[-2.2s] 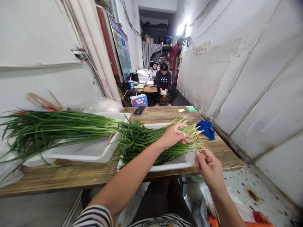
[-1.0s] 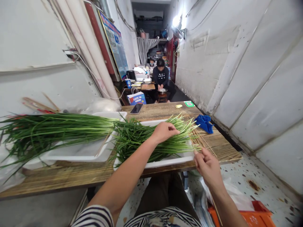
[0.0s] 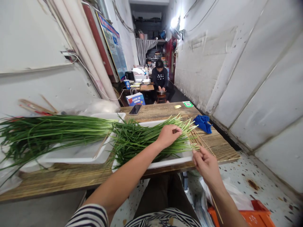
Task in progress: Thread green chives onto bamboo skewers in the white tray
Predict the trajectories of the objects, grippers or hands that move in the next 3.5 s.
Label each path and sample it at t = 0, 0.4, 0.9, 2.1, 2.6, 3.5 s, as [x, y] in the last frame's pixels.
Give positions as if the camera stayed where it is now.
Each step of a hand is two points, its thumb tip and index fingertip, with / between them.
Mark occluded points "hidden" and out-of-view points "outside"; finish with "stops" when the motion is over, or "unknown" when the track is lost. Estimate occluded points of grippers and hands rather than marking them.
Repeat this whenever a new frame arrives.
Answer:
left hand: [180, 133]/[182, 134] [180, 131]/[182, 132] [180, 131]/[185, 129] [185, 141]/[189, 140] [182, 135]/[182, 134] [179, 128]/[181, 129]

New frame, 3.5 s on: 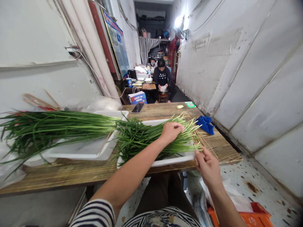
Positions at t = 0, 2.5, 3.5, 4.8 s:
bamboo skewer: [203, 168] [196, 158] [203, 168] [205, 165]
green chives: [174, 148] [178, 146] [177, 151] [174, 141]
left hand: [183, 128]/[184, 129] [200, 124]/[201, 124] [184, 135]/[183, 136] [180, 127]/[181, 125]
right hand: [195, 150]/[193, 145] [193, 152]/[186, 148] [195, 152]/[192, 148] [190, 139]/[188, 137]

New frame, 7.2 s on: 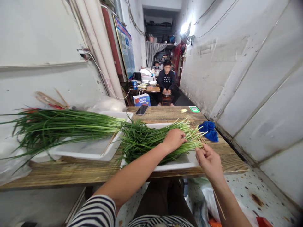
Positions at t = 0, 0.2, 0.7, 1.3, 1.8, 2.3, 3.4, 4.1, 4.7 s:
left hand: [187, 140]/[185, 140] [183, 138]/[184, 140] [185, 132]/[187, 132] [186, 131]/[188, 132] [186, 131]/[188, 135] [186, 131]/[188, 134] [185, 135]/[189, 135] [185, 133]/[186, 133] [187, 132]/[188, 129]
right hand: [195, 147]/[198, 152] [195, 147]/[197, 152] [195, 146]/[197, 150] [195, 146]/[195, 148] [195, 146]/[194, 147] [195, 146]/[194, 147] [196, 147]/[194, 141] stops

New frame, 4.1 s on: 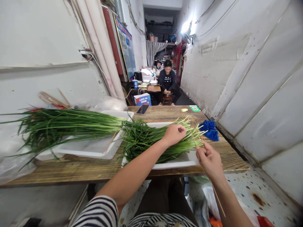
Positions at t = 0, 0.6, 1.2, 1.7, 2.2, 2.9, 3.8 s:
left hand: [185, 132]/[187, 132] [187, 130]/[188, 128] [187, 130]/[188, 128] [187, 130]/[188, 128] [191, 139]/[194, 138] [187, 137]/[187, 139] [188, 129]/[189, 128]

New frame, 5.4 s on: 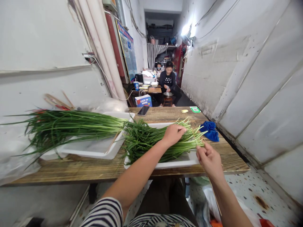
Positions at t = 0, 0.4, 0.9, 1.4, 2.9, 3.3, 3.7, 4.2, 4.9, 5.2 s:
left hand: [188, 132]/[189, 135] [185, 135]/[185, 137] [188, 134]/[185, 138] [188, 132]/[189, 133] [187, 130]/[189, 128] stops

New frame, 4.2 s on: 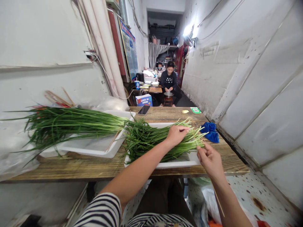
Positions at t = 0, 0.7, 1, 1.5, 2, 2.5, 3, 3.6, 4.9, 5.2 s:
left hand: [188, 130]/[190, 129] [188, 131]/[191, 130] [188, 132]/[191, 130] [181, 132]/[187, 133] [183, 134]/[184, 135] [186, 132]/[187, 134] [189, 131]/[192, 130] [187, 131]/[191, 129] [183, 131]/[187, 131] [183, 133]/[183, 135]
right hand: [197, 146]/[195, 144] [197, 146]/[195, 146] [197, 145]/[196, 146] [198, 145]/[196, 144] [198, 146]/[198, 149] [198, 145]/[198, 149] [197, 146]/[196, 146] [197, 146]/[196, 147] [198, 145]/[197, 144] [198, 146]/[199, 150]

